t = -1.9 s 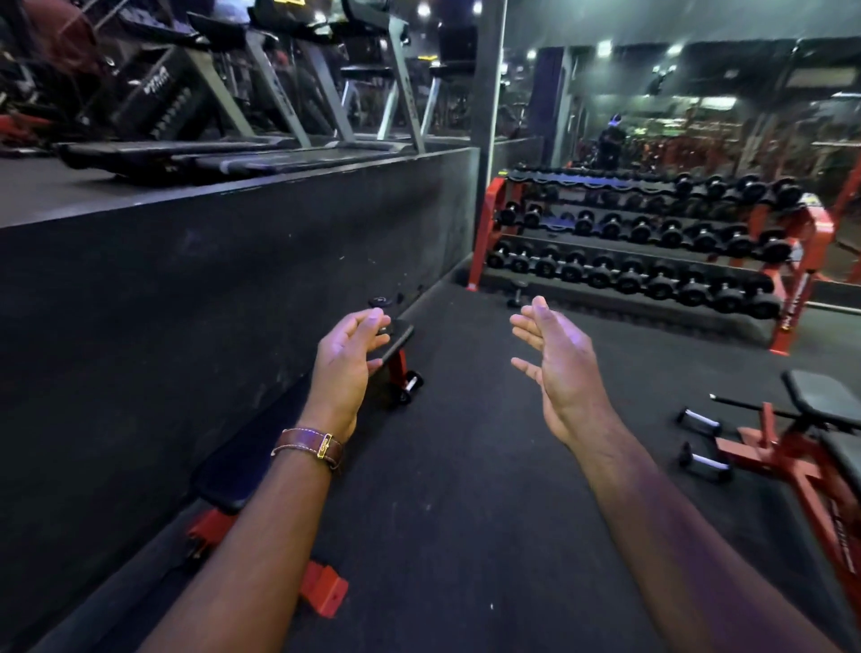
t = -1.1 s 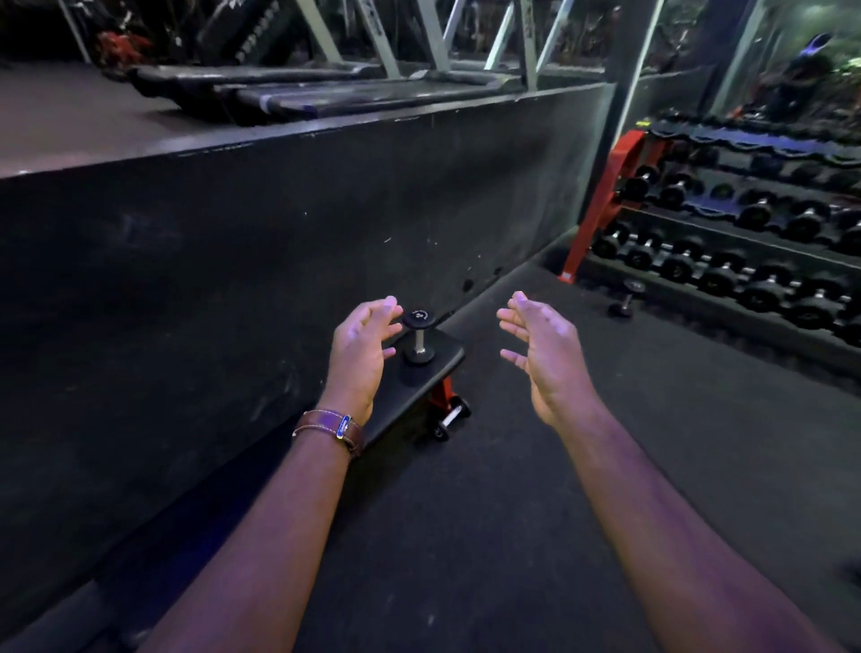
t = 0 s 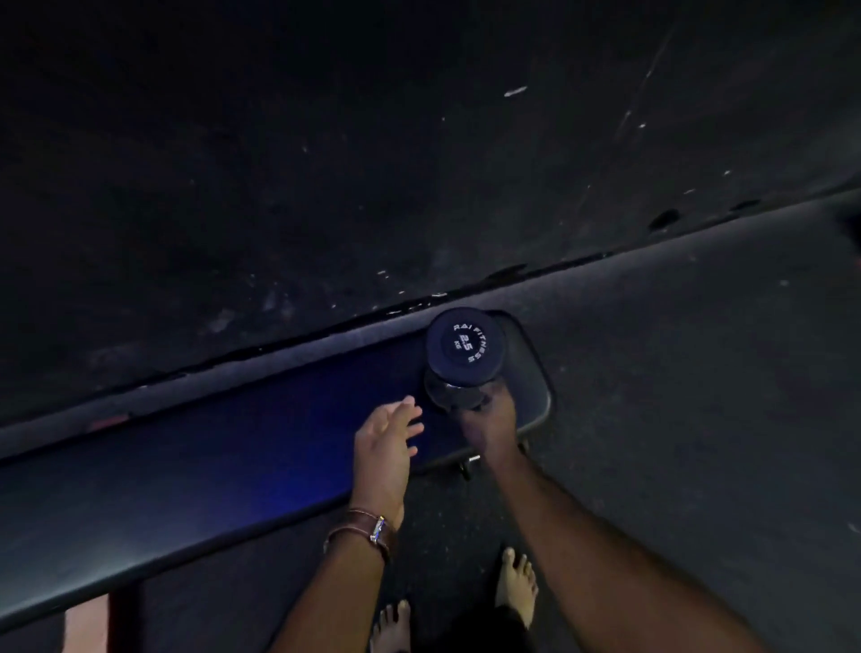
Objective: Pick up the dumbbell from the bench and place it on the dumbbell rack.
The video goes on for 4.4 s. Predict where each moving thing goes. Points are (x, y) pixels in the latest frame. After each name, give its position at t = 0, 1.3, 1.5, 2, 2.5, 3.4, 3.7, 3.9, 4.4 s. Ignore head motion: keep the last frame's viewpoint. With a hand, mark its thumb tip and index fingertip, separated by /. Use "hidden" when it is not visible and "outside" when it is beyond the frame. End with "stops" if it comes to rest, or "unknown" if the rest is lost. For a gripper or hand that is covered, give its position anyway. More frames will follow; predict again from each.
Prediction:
small black dumbbell with chrome handle: (463, 365) hidden hidden hidden hidden hidden outside outside outside
left hand: (410, 401)/(421, 404) outside unknown

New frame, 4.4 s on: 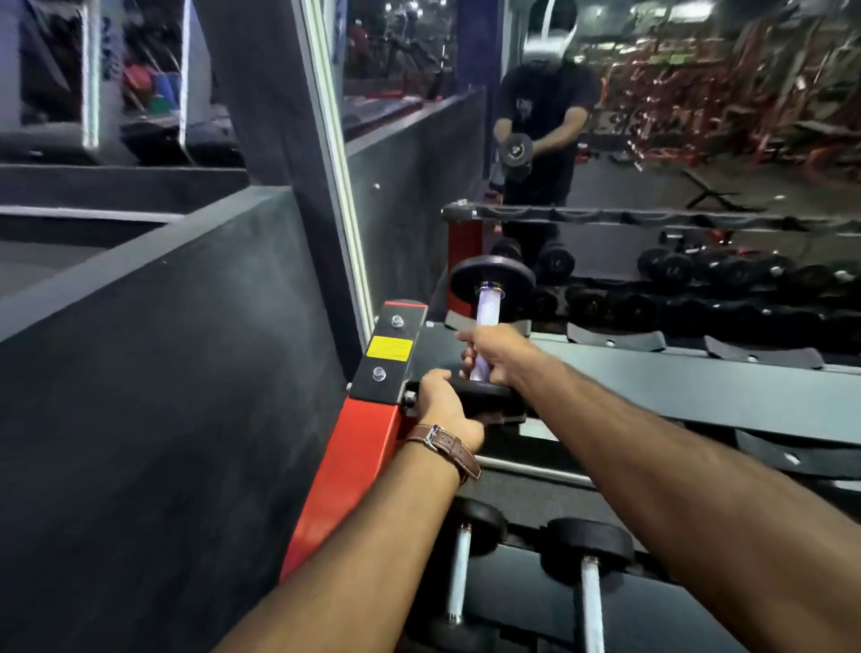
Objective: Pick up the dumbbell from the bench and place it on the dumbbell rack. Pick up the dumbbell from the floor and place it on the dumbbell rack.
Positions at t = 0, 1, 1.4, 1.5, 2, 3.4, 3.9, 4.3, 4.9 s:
left hand: (453, 371)/(468, 366) (461, 356)/(473, 376) (453, 361)/(502, 373) (494, 426)/(566, 442) unknown
right hand: (460, 341)/(466, 341) (470, 331)/(483, 336) (623, 370)/(622, 372) (762, 521)/(759, 515) unknown

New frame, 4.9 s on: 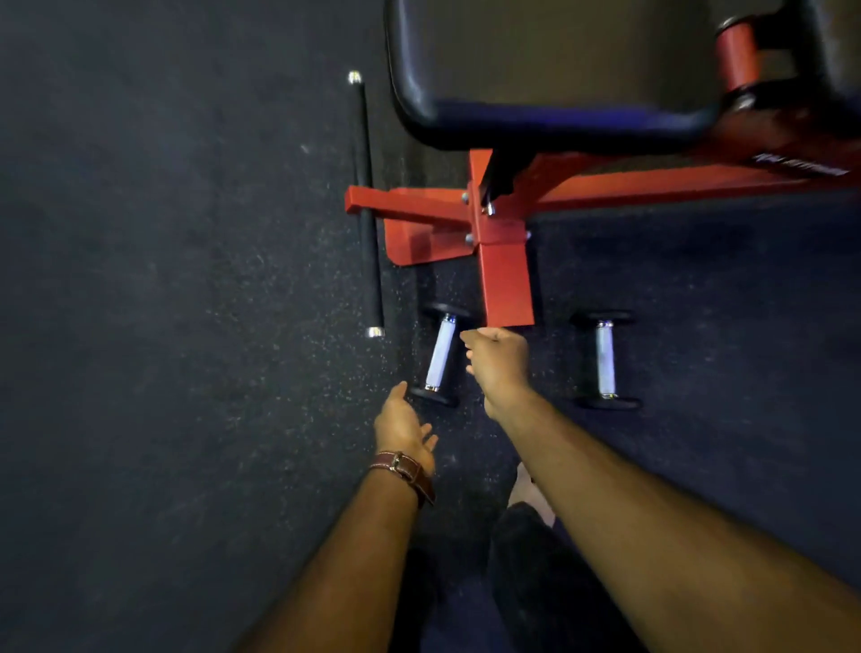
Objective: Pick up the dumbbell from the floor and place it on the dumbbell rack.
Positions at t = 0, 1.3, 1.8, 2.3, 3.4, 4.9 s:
small black dumbbell with chrome handle: (441, 353) (365, 262) hidden hidden hidden hidden
left hand: (410, 383)/(410, 399) (353, 447)/(292, 433) unknown
right hand: (460, 338)/(463, 347) (258, 199)/(282, 202) unknown

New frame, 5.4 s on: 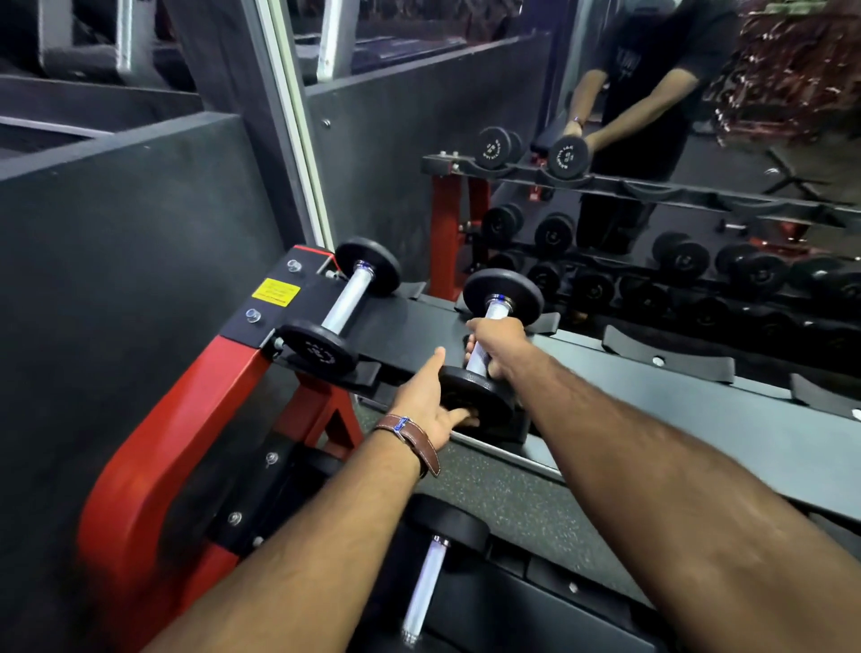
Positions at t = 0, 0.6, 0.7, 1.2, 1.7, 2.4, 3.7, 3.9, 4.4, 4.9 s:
left hand: (449, 347)/(458, 368) (208, 279)/(269, 290) (32, 305)/(141, 307) unknown
right hand: (467, 327)/(473, 331) (400, 258)/(414, 253) (293, 272)/(305, 260) unknown

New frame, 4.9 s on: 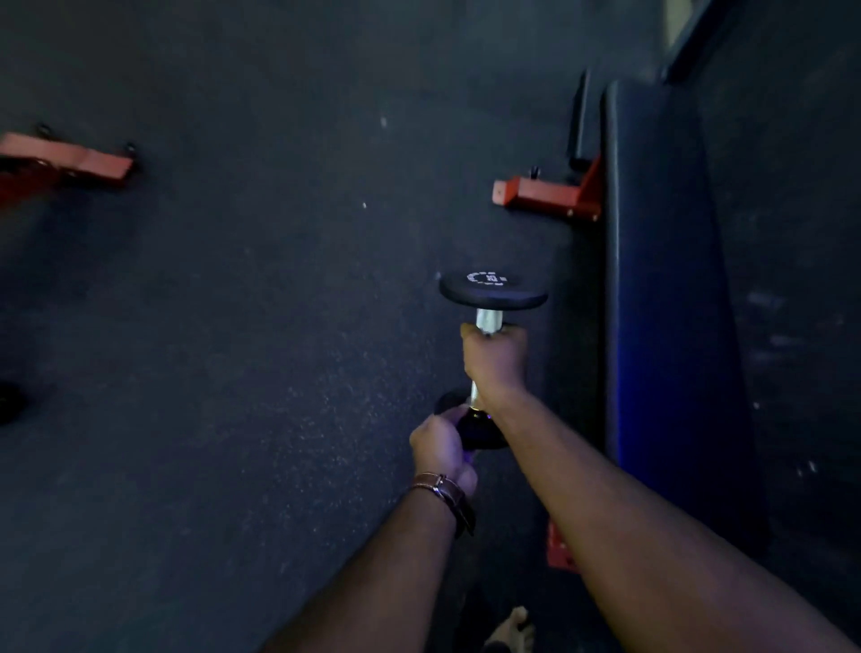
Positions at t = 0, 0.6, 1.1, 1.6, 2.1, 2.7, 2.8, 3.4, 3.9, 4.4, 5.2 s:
left hand: (472, 412)/(468, 405) (393, 131)/(374, 29) unknown

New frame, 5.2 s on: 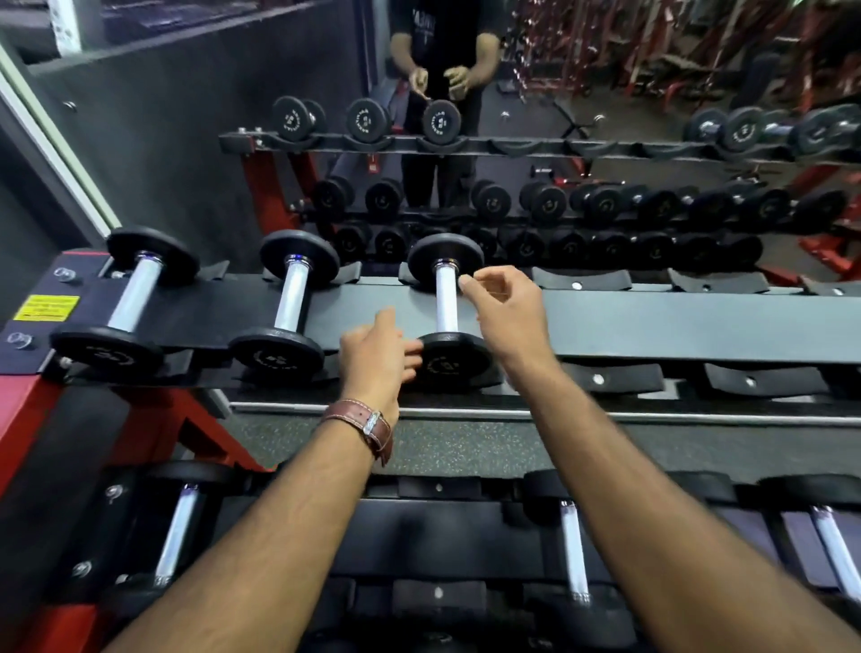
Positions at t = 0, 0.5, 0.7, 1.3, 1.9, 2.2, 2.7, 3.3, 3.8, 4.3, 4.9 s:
left hand: (385, 309)/(405, 334) outside unknown
right hand: (460, 278)/(467, 284) outside unknown

